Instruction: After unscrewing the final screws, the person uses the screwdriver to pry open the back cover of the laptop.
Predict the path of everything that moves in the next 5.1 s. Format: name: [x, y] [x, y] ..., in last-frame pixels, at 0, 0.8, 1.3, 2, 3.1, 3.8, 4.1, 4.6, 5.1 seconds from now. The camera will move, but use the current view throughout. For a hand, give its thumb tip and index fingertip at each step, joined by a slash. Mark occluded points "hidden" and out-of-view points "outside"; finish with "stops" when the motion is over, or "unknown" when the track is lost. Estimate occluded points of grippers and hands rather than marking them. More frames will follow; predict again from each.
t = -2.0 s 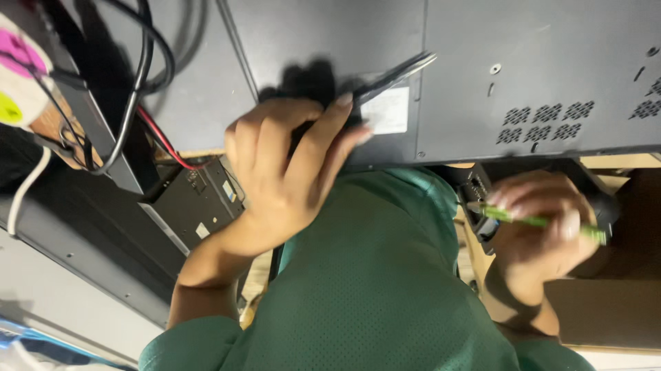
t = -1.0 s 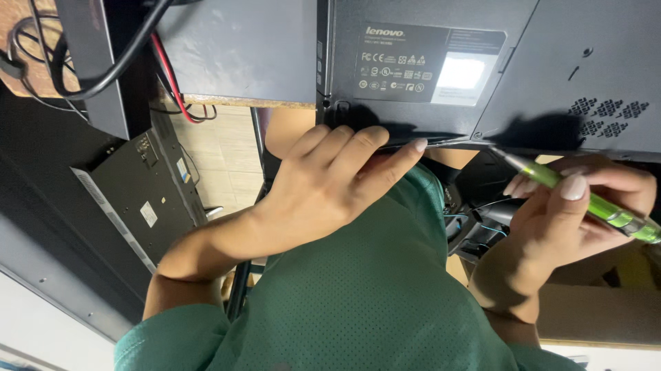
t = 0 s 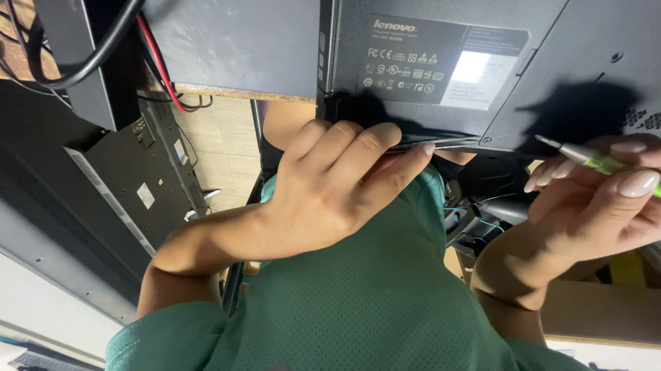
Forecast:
green precision screwdriver: [618, 168] [610, 201] [584, 201] [562, 211] [601, 198] [610, 214] stops
black metal tweezers: [401, 147] [402, 148] [400, 143] [393, 139] [412, 137] [427, 154] [432, 154] [441, 154] [450, 151]
left hand: [425, 147]/[422, 147] [405, 136]/[434, 130] [416, 143]/[432, 124] [417, 142]/[424, 121] [421, 144]/[443, 127] [420, 157]/[463, 134] [409, 167]/[463, 140] [434, 168]/[473, 135] [447, 167]/[480, 130]
right hand: [643, 182]/[618, 154] [597, 188]/[594, 178] [562, 183]/[576, 172] [543, 154]/[556, 176] [603, 169]/[588, 180] [600, 180]/[605, 191] [605, 183]/[609, 191] [596, 186]/[602, 189] [585, 181]/[601, 183]

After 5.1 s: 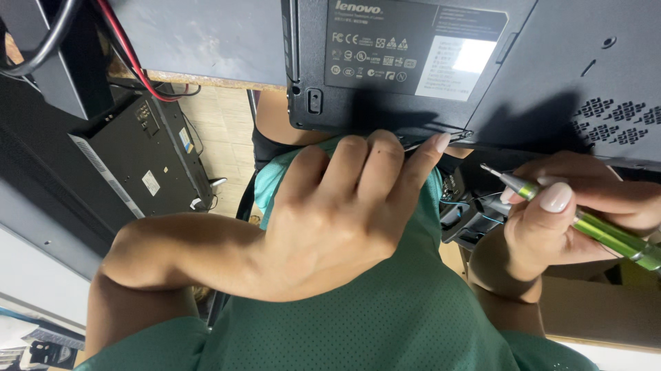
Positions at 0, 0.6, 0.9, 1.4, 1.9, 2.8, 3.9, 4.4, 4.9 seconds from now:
green precision screwdriver: [580, 221] [581, 227] [575, 223] [608, 221] [568, 226] [518, 214] [614, 222] [610, 225] [585, 218]
black metal tweezers: [409, 148] [415, 147] [421, 144] [405, 160] [362, 193] [362, 199] [402, 145] [419, 153] [401, 151]
left hand: [405, 166]/[442, 126] [410, 161]/[445, 126] [436, 149]/[435, 133] [403, 163]/[437, 158] [366, 186]/[396, 178] [386, 199]/[417, 208] [381, 155]/[429, 148] [408, 161]/[447, 146] [383, 147]/[431, 148]
right hand: [557, 184]/[581, 186] [547, 185]/[571, 186] [541, 184]/[524, 179] [577, 179]/[588, 183] [540, 193]/[552, 188] [449, 191]/[497, 198] [587, 195]/[601, 200] [577, 196]/[592, 201] [548, 196]/[563, 199]

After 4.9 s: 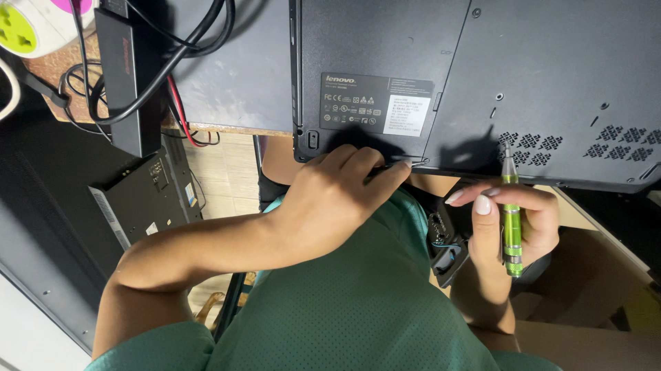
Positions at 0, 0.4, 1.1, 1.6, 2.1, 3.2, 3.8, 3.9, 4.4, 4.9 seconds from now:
green precision screwdriver: [511, 210] [508, 210] [508, 209] [507, 209] [509, 213] [501, 224] [481, 215] [478, 214] stops
black metal tweezers: [376, 170] [382, 169] [368, 165] [368, 166] [365, 166] [361, 166] [358, 168] stops
left hand: [363, 169]/[396, 165] [368, 167]/[394, 167] [386, 174]/[415, 158] [384, 173]/[413, 157] [401, 168]/[404, 163] [386, 164]/[402, 156] [407, 159]/[384, 190] [407, 158]/[383, 192] [399, 157]/[383, 193] [382, 166]/[381, 190]
right hand: [483, 195]/[496, 199] [480, 196]/[494, 197] [479, 193]/[491, 196] [478, 192]/[491, 196] [495, 210]/[487, 194] [500, 207]/[501, 201] [475, 194]/[476, 196] [471, 194]/[474, 194] [467, 176]/[467, 187] [441, 187]/[468, 192]

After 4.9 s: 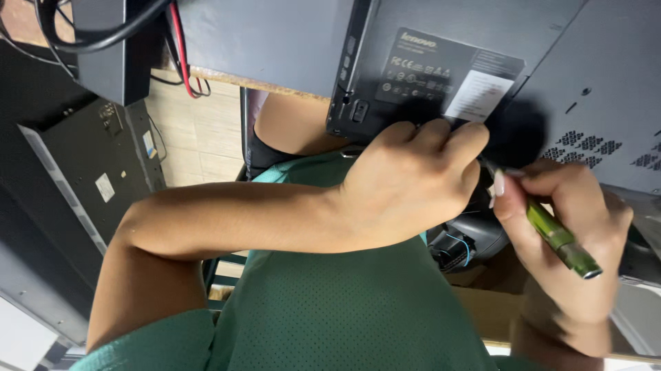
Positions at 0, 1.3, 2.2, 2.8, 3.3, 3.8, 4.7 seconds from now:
green precision screwdriver: [537, 216] [496, 198] [502, 178] [497, 186] [501, 185] [521, 178] [521, 166]
left hand: [444, 156]/[439, 184] [444, 160]/[439, 181] [447, 153]/[442, 174] [472, 128]/[454, 147] [480, 124]/[458, 148] [469, 126]/[452, 157] [480, 129]/[458, 155]
right hand: [500, 185]/[529, 195] [610, 298]/[531, 265] [472, 253]/[502, 248] [499, 245]/[519, 268] [512, 276]/[523, 263] [636, 245]/[570, 239] [606, 240]/[581, 224]

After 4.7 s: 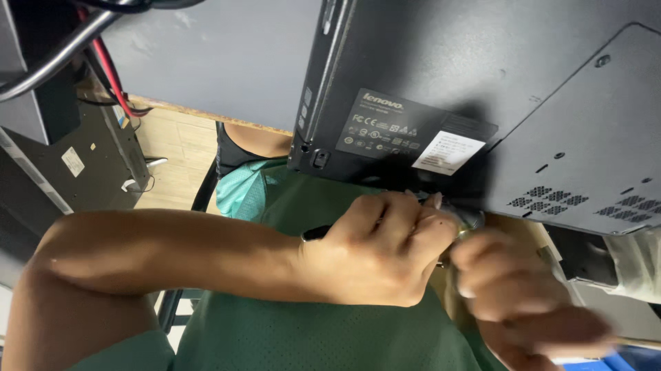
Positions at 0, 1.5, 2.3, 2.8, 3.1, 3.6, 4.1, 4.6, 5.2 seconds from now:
green precision screwdriver: [477, 256] [538, 281] [513, 249] [505, 258] [497, 260] [490, 270] [490, 298] [484, 286] [465, 258]
left hand: [441, 211]/[420, 226] [426, 230]/[407, 230] [417, 213]/[423, 214] [411, 215]/[414, 221] [418, 219]/[408, 220] [405, 218]/[397, 227] [413, 219]/[403, 226] [438, 244]/[408, 230] [408, 217]/[397, 236]
right hand: [537, 370]/[524, 329] outside/[587, 363] [642, 343]/[570, 321] outside/[533, 331] outside/[524, 333] outside/[517, 337] outside/[525, 343] outside/[518, 344] outside/[512, 348]

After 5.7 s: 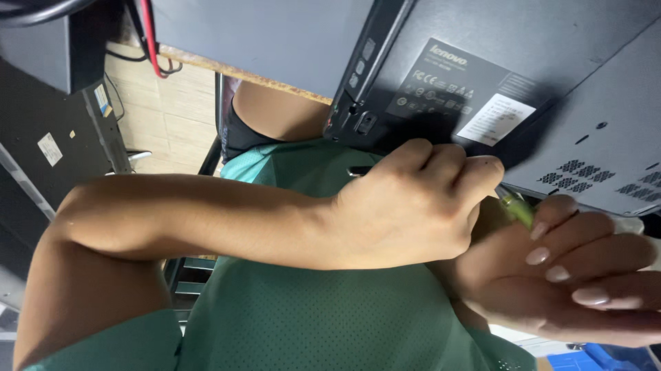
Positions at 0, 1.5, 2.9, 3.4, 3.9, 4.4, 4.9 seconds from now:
green precision screwdriver: [537, 229] [520, 230] [528, 228] [520, 218] [504, 209] [529, 231] [509, 221]
right hand: [652, 338]/[576, 299] [634, 349]/[549, 306] [642, 341]/[566, 309] [611, 324]/[575, 306] [556, 325]/[549, 306] [647, 346]/[562, 313] [543, 336]/[536, 315]

